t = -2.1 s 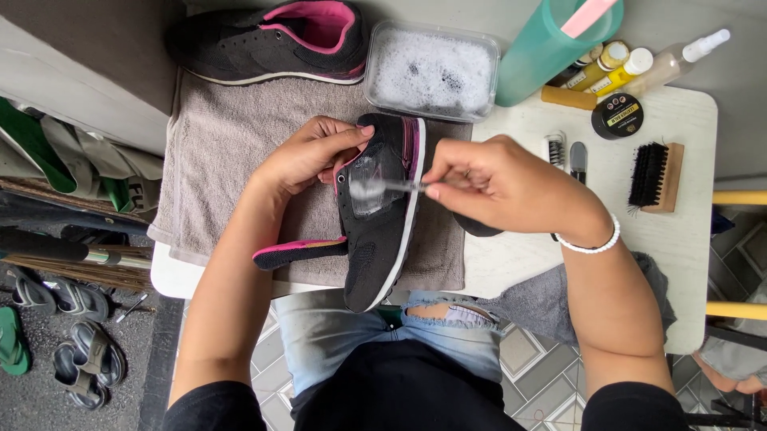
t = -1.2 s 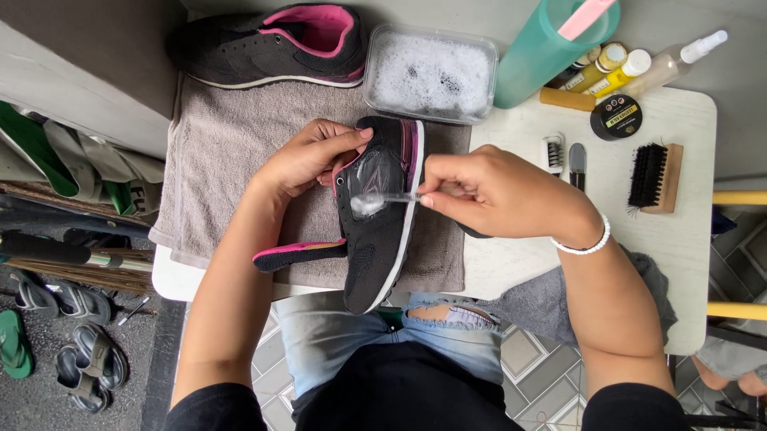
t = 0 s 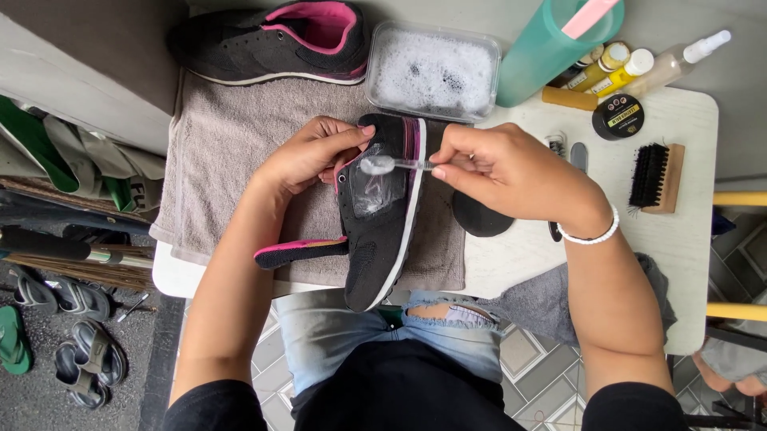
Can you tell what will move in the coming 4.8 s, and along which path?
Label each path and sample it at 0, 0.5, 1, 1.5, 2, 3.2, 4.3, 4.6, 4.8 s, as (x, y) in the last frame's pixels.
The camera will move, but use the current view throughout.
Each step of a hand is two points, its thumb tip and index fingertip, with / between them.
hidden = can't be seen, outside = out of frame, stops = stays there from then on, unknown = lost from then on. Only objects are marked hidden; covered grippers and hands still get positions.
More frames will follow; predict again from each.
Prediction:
clear toothbrush: (423, 165) (420, 186) (436, 182) (436, 154) (438, 149) (404, 182) (393, 176) (403, 206) (411, 181)
right hand: (446, 172)/(445, 178) (441, 184)/(444, 194) (454, 177)/(458, 189) (454, 158)/(453, 162) (457, 153)/(456, 157) (429, 188)/(430, 195) (413, 182)/(415, 194) (423, 204)/(428, 216) (436, 186)/(438, 193)

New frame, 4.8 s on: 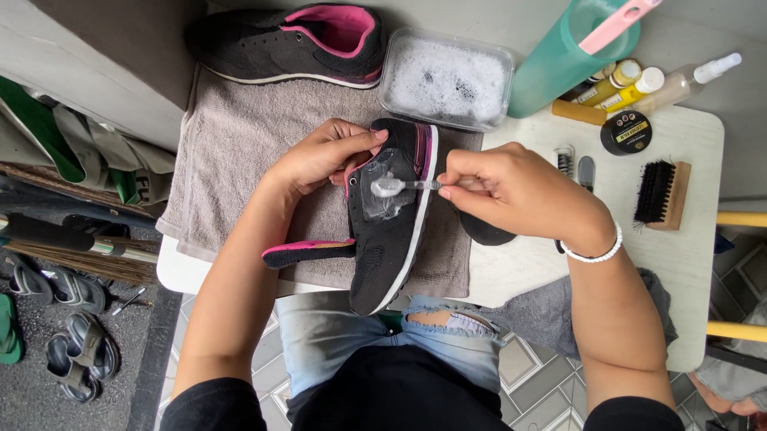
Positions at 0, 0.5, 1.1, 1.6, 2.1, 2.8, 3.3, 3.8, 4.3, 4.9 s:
clear toothbrush: (430, 184) (439, 167) (432, 171) (419, 178) (431, 179) (431, 205) (428, 211) (444, 205) (439, 209) (454, 161)
right hand: (454, 191)/(456, 198) (462, 177)/(459, 179) (450, 183)/(452, 186) (438, 189)/(438, 196) (451, 188)/(452, 195) (456, 208)/(457, 215) (453, 213)/(456, 225) (467, 206)/(470, 216) (463, 212)/(467, 222) (476, 167)/(473, 173)

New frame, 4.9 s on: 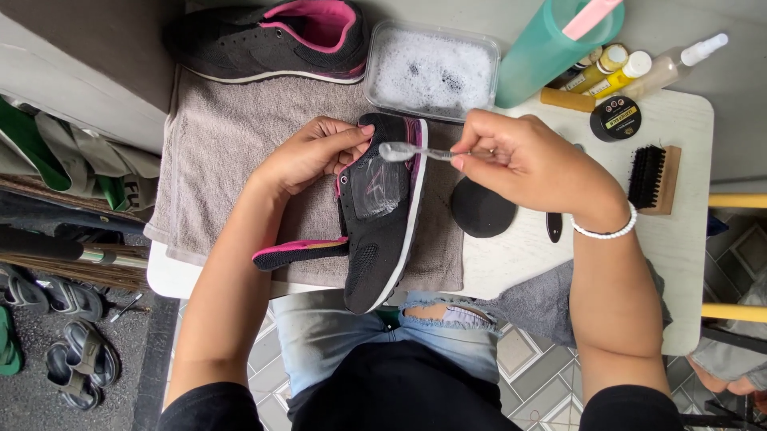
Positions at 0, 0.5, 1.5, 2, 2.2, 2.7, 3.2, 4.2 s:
clear toothbrush: (441, 154) (445, 177) (432, 183) (425, 203) (422, 150) (420, 172) (435, 165) (420, 169)
right hand: (464, 160)/(461, 166) (462, 176)/(463, 184) (449, 183)/(452, 191) (450, 204)/(447, 214) (445, 162)/(444, 163) (443, 179)/(440, 185) (453, 168)/(453, 174) (439, 175)/(441, 182)

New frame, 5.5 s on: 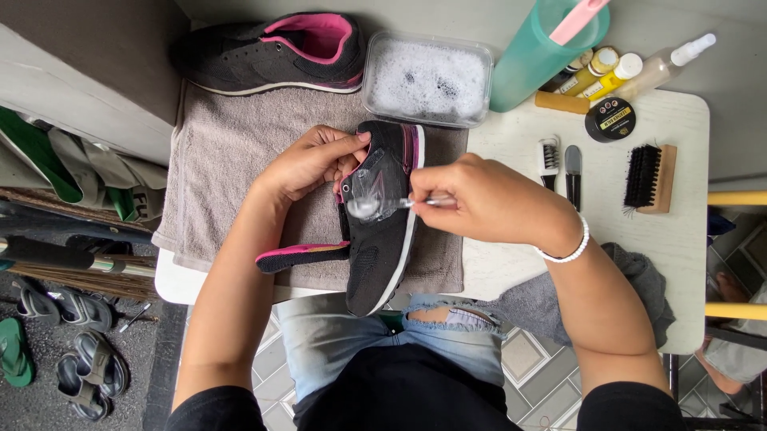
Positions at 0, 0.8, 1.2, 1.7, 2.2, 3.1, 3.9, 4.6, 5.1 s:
clear toothbrush: (406, 204) (423, 165) (419, 170) (412, 201) (433, 194) (448, 188) (423, 170) (418, 157) (422, 165)
right hand: (425, 209)/(430, 219) (438, 169)/(442, 176) (434, 174)/(436, 179) (435, 202)/(432, 209) (455, 194)/(454, 201) (463, 188)/(465, 193) (438, 176)/(434, 180) (432, 165)/(433, 168) (433, 171)/(432, 177)

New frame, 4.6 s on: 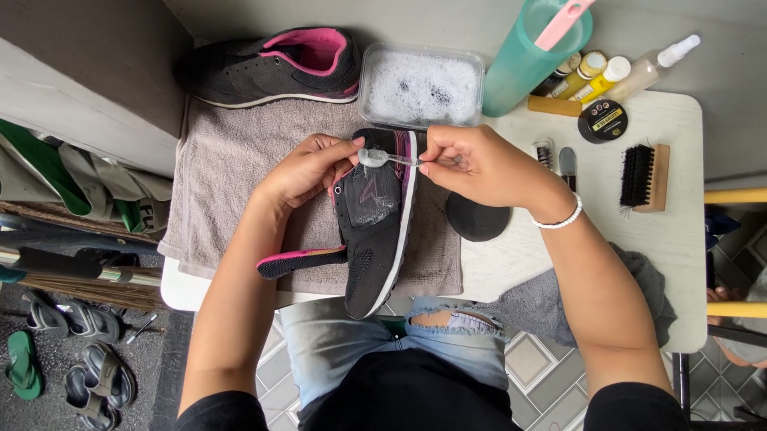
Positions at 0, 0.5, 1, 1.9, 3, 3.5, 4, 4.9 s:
clear toothbrush: (412, 162) (416, 170) (412, 191) (515, 139) (514, 149) (492, 160) (461, 159) (485, 165)
right hand: (427, 169)/(428, 172) (427, 175)/(426, 181) (425, 196)/(425, 200) (533, 153)/(531, 142) (540, 174)/(521, 166) (510, 173)/(500, 168) (469, 181)/(465, 177) (493, 193)/(487, 175)

